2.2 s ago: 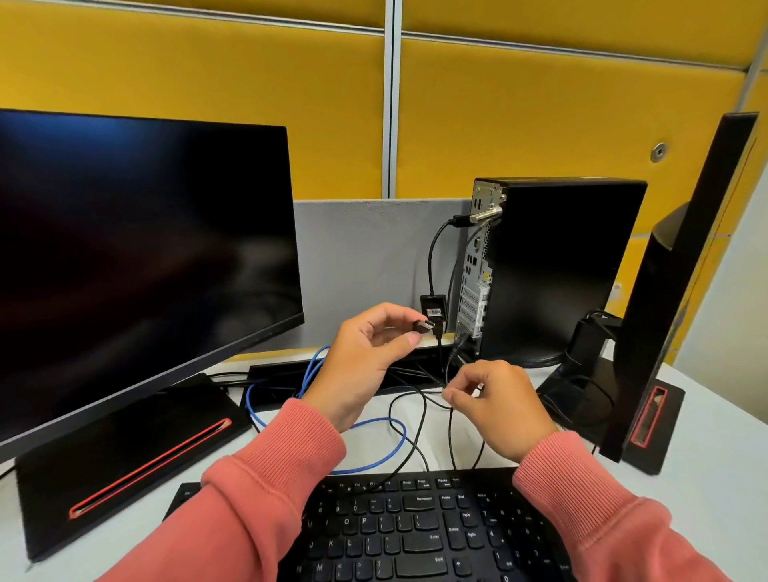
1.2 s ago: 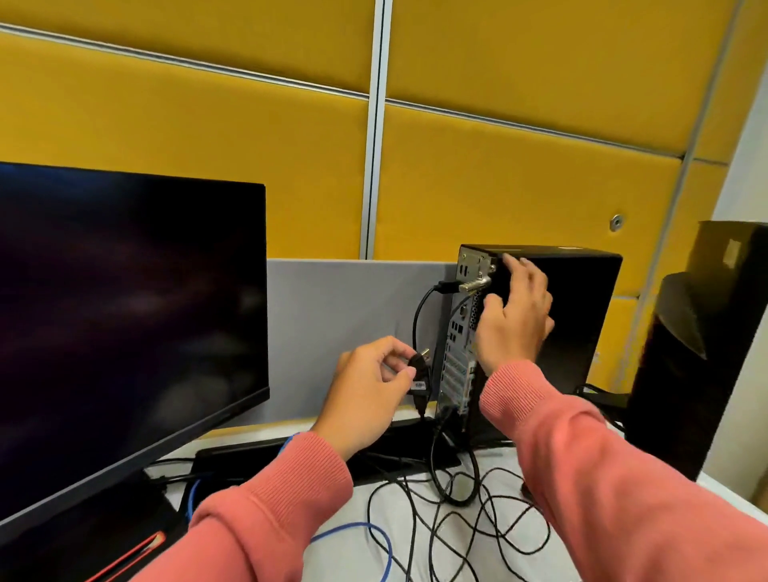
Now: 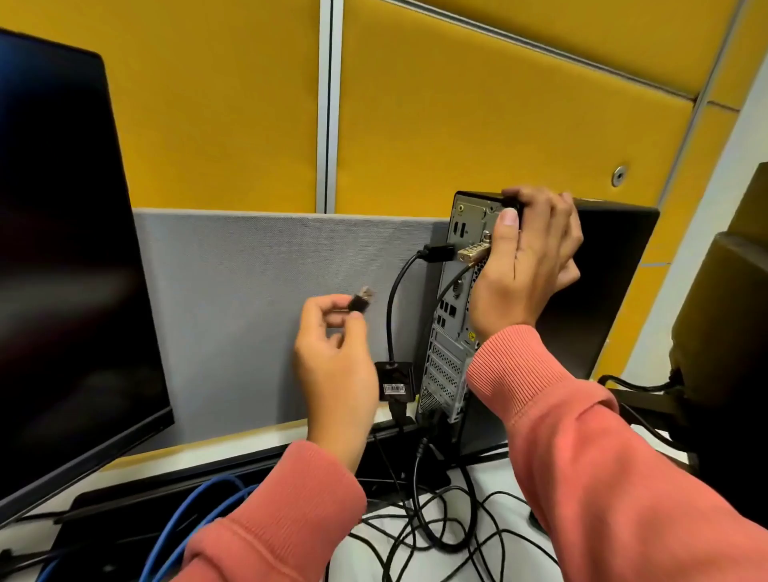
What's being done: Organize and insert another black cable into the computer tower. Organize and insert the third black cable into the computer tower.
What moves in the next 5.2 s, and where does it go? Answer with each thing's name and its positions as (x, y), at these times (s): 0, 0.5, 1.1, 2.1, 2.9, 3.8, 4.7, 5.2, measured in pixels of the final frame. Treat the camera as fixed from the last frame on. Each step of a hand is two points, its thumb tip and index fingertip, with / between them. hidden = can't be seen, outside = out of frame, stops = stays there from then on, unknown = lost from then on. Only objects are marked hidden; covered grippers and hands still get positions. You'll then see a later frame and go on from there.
thin black USB cable: (358, 305) (364, 307) (431, 339) (428, 329) stops
thick black HDMI cable: hidden hidden hidden hidden hidden outside (289, 485) (256, 498)
left hand: (353, 316)/(355, 305) (361, 319)/(359, 305) (430, 339)/(436, 337) (431, 328)/(426, 303) (435, 324)/(435, 293) (413, 390)/(423, 322) outside outside/(236, 566)
right hand: (513, 215)/(508, 196) (513, 217)/(507, 195) (511, 217)/(507, 195) (512, 218)/(507, 194) (512, 220)/(508, 196) (505, 215)/(514, 188) (479, 574)/(458, 528) (500, 576)/(460, 528)

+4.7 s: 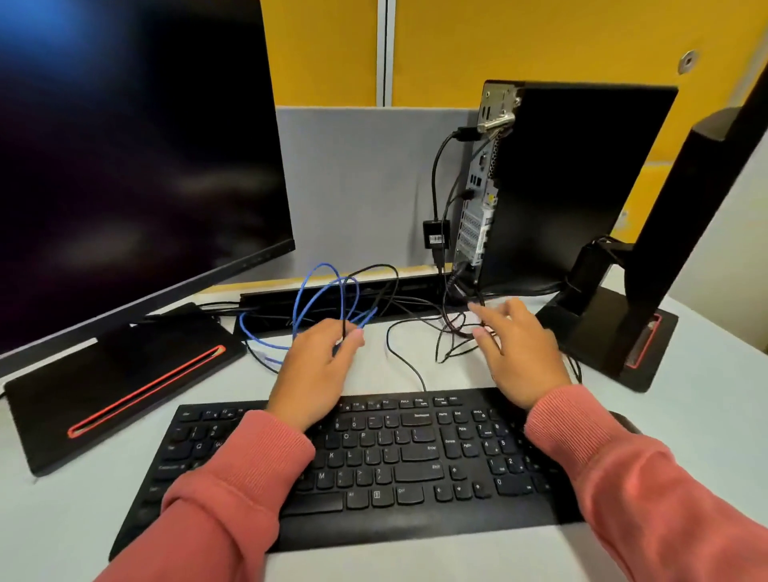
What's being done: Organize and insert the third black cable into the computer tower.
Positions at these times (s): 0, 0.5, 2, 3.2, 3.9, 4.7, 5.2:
thin black USB cable: (414, 319) (414, 319) (417, 336) (392, 359) (405, 355) (410, 356) (406, 349)
thick black HDMI cable: (366, 269) (349, 265) (310, 342) stops
left hand: (359, 330)/(362, 348) (343, 329)/(342, 293) (410, 325)/(427, 309) (370, 289)/(385, 308) (367, 291)/(403, 339) (381, 316)/(406, 368) (385, 304)/(417, 332)
right hand: (476, 327)/(467, 311) (487, 323)/(465, 300) (417, 348)/(415, 352) (438, 333)/(444, 341) (428, 331)/(421, 338) (421, 340)/(414, 331) (415, 336)/(412, 356)

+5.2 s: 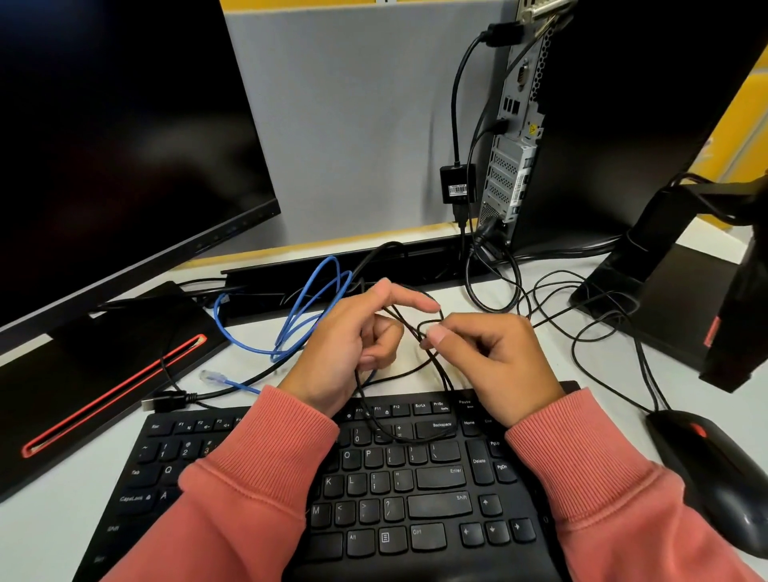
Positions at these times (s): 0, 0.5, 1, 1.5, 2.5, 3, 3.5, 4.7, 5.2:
thin black USB cable: (420, 336) (441, 316) (442, 332) (414, 275) (573, 65) (424, 139) (460, 59) (471, 129) (469, 176)
left hand: (390, 285)/(433, 319) (363, 281)/(417, 310) (436, 328)/(444, 335) (385, 319)/(426, 300) (395, 314)/(403, 262) (321, 61)/(349, 37) (411, 15)/outside (356, 205)/(382, 198) (430, 98)/(461, 160)
right hand: (431, 327)/(428, 351) (505, 289)/(484, 284) (471, 323)/(466, 264) (451, 311)/(445, 306) (582, 84)/(551, 108) (551, 251)/(486, 245) (464, 107)/outside (564, 66)/(543, 76) (465, 197)/(495, 221)

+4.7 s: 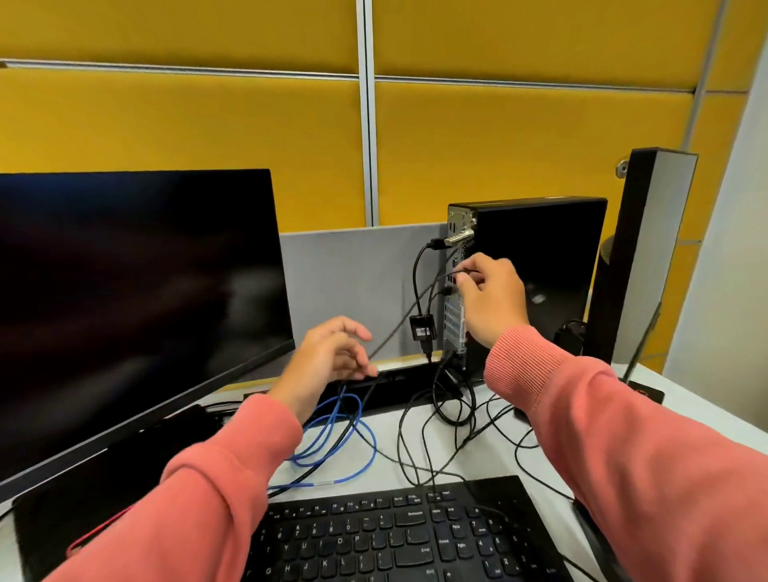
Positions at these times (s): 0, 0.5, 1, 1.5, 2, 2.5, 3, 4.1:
thin black USB cable: (420, 300) (415, 330) (415, 320) (417, 288) (376, 289) (395, 332) (380, 334) (394, 307)
left hand: (351, 345)/(368, 340) (394, 287)/(415, 317) (413, 282)/(413, 290) (401, 268)/(400, 255) (305, 255)/(311, 245) (349, 279)/(364, 263) (369, 288)/(389, 274) (394, 296)/(394, 286)
right hand: (465, 271)/(455, 275) (414, 341)/(431, 354) (407, 377)/(420, 378) (444, 361)/(416, 340) (456, 324)/(466, 320) (465, 329)/(467, 319) (439, 325)/(416, 314) (398, 285)/(400, 281)

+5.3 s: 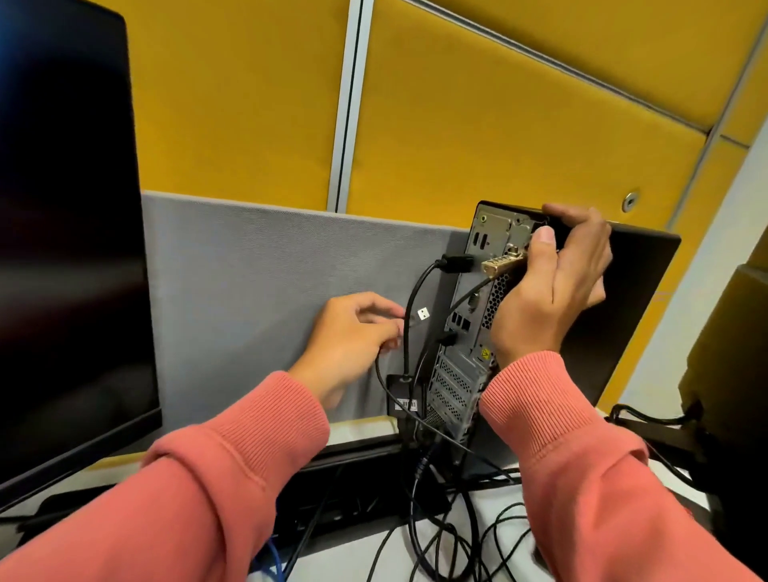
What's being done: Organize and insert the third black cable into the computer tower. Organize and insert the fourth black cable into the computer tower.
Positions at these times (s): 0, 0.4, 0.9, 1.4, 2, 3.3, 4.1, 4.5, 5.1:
thin black USB cable: (384, 382) (397, 382) (405, 381) (403, 381) (405, 381) (413, 384) stops
thick black HDMI cable: (310, 528) (310, 528) (310, 528) (310, 528) (310, 528) (310, 528) (310, 528) (310, 528) (277, 512)
left hand: (398, 334)/(403, 320) (421, 329)/(429, 320) (432, 327)/(435, 320) (432, 326)/(436, 319) (433, 319)/(437, 320) (450, 317)/(450, 317) (399, 414)/(406, 391) outside outside
right hand: (549, 239)/(549, 214) (548, 238)/(548, 211) (544, 242)/(547, 213) (546, 241)/(549, 212) (545, 242)/(546, 213) (538, 244)/(544, 217) (513, 299)/(533, 244) outside outside

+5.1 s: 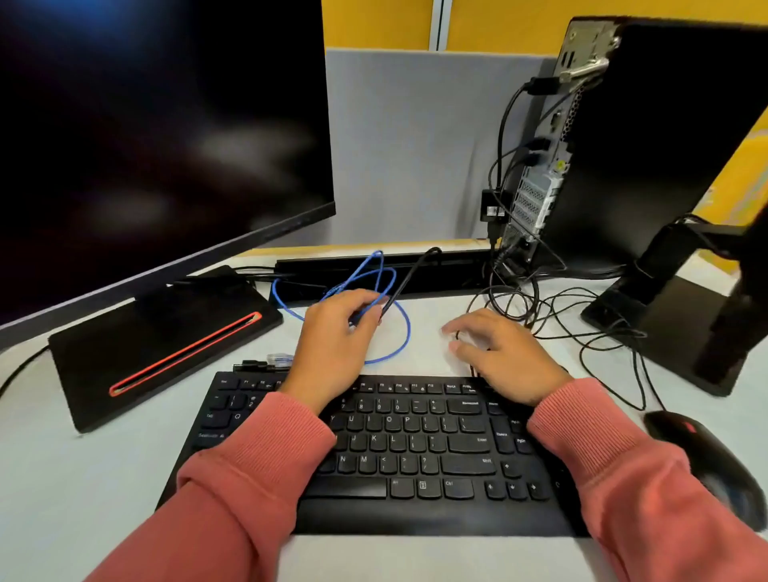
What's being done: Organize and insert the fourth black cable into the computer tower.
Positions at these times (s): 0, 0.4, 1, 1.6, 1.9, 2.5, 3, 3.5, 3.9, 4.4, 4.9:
thick black HDMI cable: (396, 294) (403, 307) (427, 308) (425, 291) (431, 296) (419, 298) (525, 242) (495, 231) (440, 248) (466, 240) (477, 209)
blue Ethernet cable: (360, 282) (360, 282) (400, 272) (394, 291) (392, 286) (376, 293) (366, 315) (398, 307) stops
left hand: (376, 306)/(388, 302) (405, 320)/(414, 308) (378, 308)/(387, 276) (397, 312)/(410, 288) (405, 317)/(419, 295) (366, 306)/(353, 238) (328, 276)/(302, 222) (363, 287)/(363, 241) (446, 156)/(470, 149) (479, 171)/(496, 164) (487, 127)/(510, 75)
right hand: (449, 343)/(439, 332) (441, 315)/(451, 246) (486, 282)/(492, 291) (473, 296)/(490, 252) (457, 307)/(481, 242) (470, 292)/(470, 282) (512, 273)/(496, 290) (485, 280)/(487, 310) (451, 293)/(458, 314) (489, 279)/(485, 284) (515, 259)/(508, 275)

